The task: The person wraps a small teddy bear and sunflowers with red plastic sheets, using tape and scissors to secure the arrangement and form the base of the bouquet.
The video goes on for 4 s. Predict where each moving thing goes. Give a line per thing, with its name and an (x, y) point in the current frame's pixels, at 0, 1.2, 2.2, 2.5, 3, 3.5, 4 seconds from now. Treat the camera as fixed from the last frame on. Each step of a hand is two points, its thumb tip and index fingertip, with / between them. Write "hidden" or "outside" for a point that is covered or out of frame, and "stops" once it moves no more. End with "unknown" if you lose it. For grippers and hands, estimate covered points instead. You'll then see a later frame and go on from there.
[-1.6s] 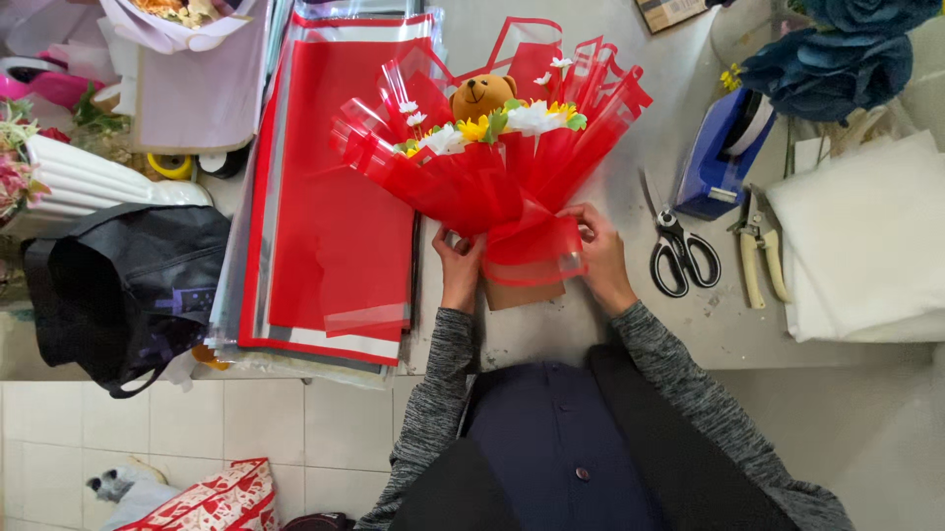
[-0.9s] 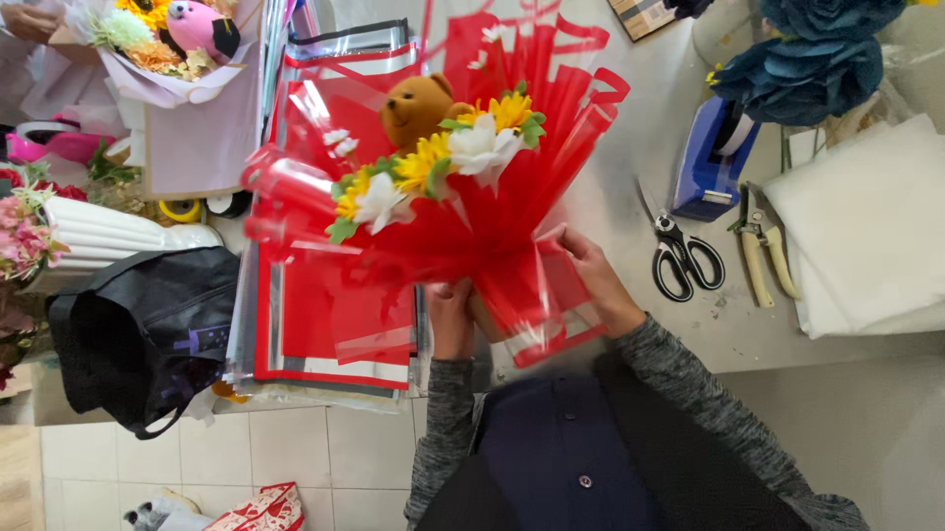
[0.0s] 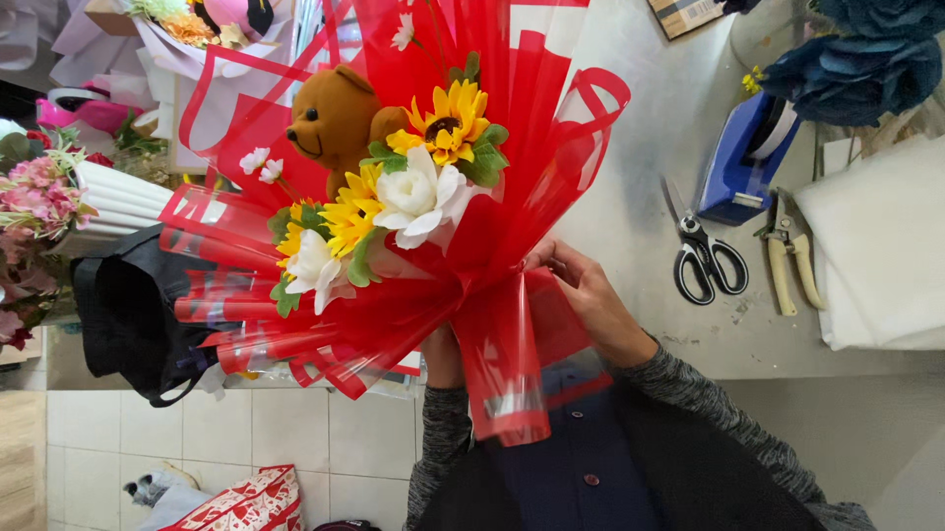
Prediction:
teddy bear and sunflower bouquet in red wrap: (406, 214) (442, 213) (476, 159) (468, 170) (488, 138) (485, 148) (489, 153)
pleated red plastic sheet: (520, 351) (524, 396) (528, 266) hidden hidden hidden hidden
left hand: (453, 322)/(442, 307) (449, 311)/(431, 293) (473, 283)/(463, 263) (412, 206)/(375, 195) (422, 301)/(328, 303) (546, 294)/(476, 238) (543, 290)/(506, 253)
right hand: (534, 272)/(524, 271) (581, 239)/(566, 222) (562, 234)/(524, 259) (532, 256)/(499, 271) (563, 237)/(520, 248) (538, 256)/(516, 242) (540, 289)/(522, 220)

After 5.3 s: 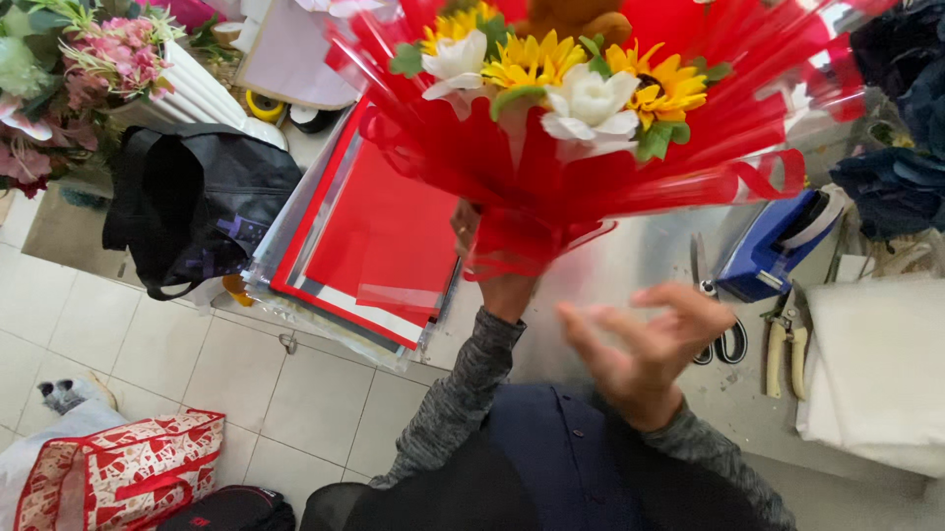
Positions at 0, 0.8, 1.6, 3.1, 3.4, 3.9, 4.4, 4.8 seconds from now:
teddy bear and sunflower bouquet in red wrap: (569, 118) (488, 132) (466, 135) (555, 168) (559, 167) (563, 167) stops
pleated red plastic sheet: hidden hidden hidden (566, 202) (570, 205) (488, 238) (474, 248) (474, 245)
left hand: (553, 241)/(491, 201) (523, 239)/(476, 211) (524, 226)/(460, 206) (554, 264)/(480, 218) (560, 265)/(487, 217) (503, 255)/(500, 233) (492, 253)/(504, 243) (488, 267)/(501, 256)
right hand: (572, 313)/(603, 308) (541, 334)/(605, 272) (573, 322)/(606, 304) (551, 255)/(576, 254) (558, 257)/(579, 256) (528, 262)/(538, 265) (506, 278)/(515, 280) (505, 275)/(516, 278)

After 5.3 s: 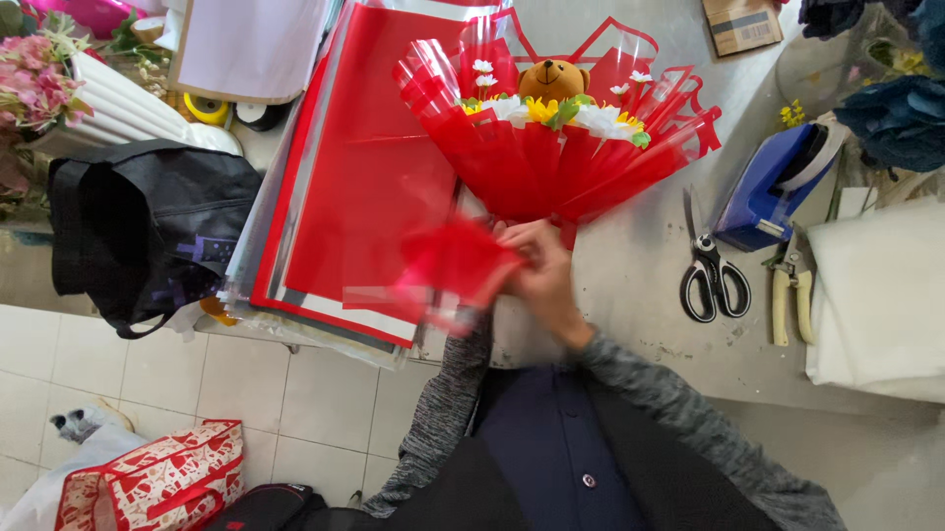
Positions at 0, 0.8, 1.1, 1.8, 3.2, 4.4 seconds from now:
teddy bear and sunflower bouquet in red wrap: (546, 143) (553, 143) (553, 142) (554, 140) (554, 142) (538, 123)
pleated red plastic sheet: (458, 268) (592, 195) (593, 192) (591, 192) (593, 194) (584, 253)
left hand: (496, 250)/(487, 237) (534, 233)/(506, 228) (535, 228)/(502, 226) (536, 224)/(500, 225) (539, 209)/(478, 203) (503, 219)/(505, 217)
right hand: (497, 265)/(507, 257) (579, 225)/(586, 217) (583, 226)/(589, 218) (581, 226)/(589, 213) (584, 221)/(591, 209) (608, 233)/(602, 226)

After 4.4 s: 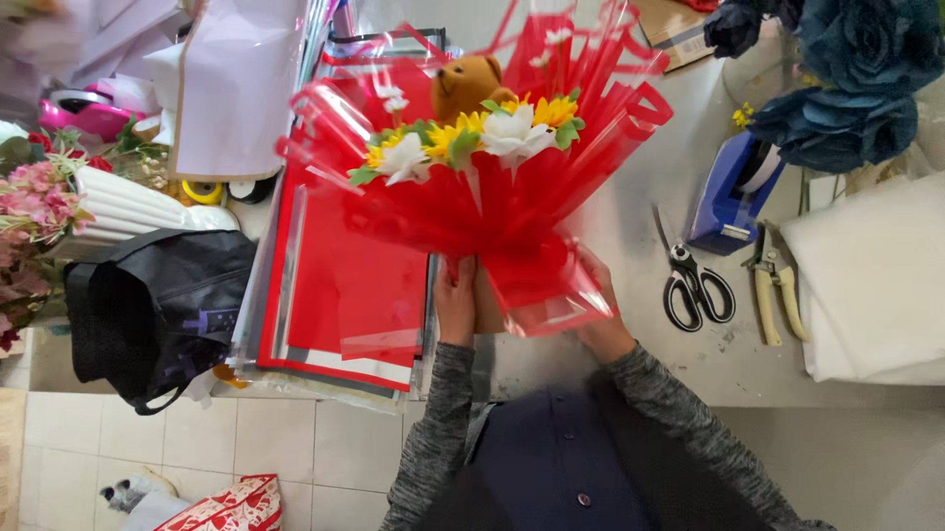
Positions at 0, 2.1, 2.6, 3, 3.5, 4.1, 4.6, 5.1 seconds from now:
teddy bear and sunflower bouquet in red wrap: (480, 170) (404, 210) (433, 154) (439, 109) (451, 119) (466, 134) (491, 231) (482, 215)
pleated red plastic sheet: (543, 283) (565, 326) (575, 309) (590, 272) hidden hidden hidden hidden
left hand: (468, 259)/(472, 255) (462, 316)/(450, 292) (492, 325)/(431, 319) (571, 338)/(590, 370) (463, 179)/(466, 229) (470, 304)/(396, 304) (483, 311)/(490, 330) (435, 317)/(433, 311)
right hand: (562, 261)/(556, 255) (612, 349)/(618, 359) (577, 298)/(588, 321) (650, 234)/(698, 255) (513, 266)/(563, 206) (537, 270)/(568, 220) (594, 286)/(603, 246) (562, 312)/(569, 277)

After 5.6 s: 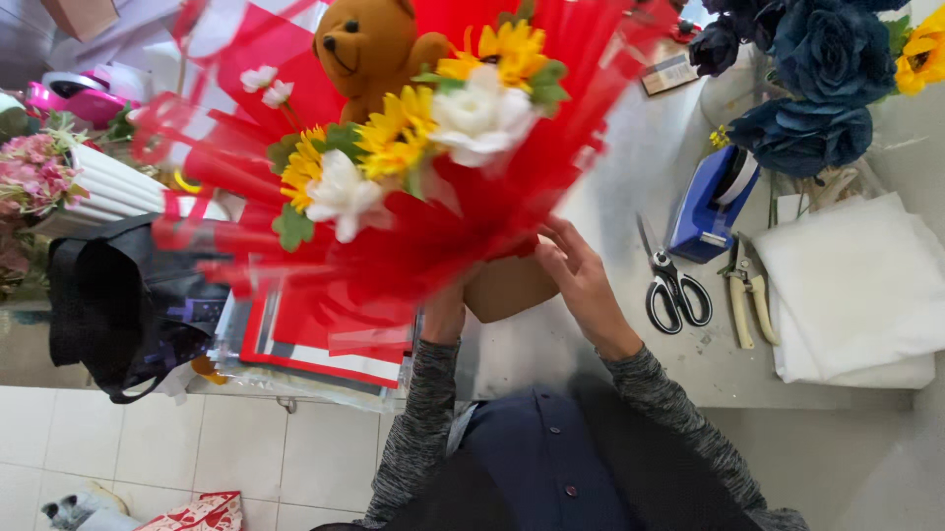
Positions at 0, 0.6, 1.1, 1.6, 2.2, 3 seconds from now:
teddy bear and sunflower bouquet in red wrap: (421, 155) (425, 99) (394, 137) (352, 157) (379, 164) (458, 105)
left hand: (465, 263)/(454, 233) (485, 226)/(423, 213) (496, 229)/(444, 210) (462, 236)/(459, 221) (486, 243)/(461, 221) (497, 235)/(425, 215)
right hand: (536, 255)/(532, 213) (483, 241)/(521, 187) (462, 280)/(498, 218) (456, 310)/(477, 237) (490, 250)/(492, 232) (420, 289)/(441, 269)

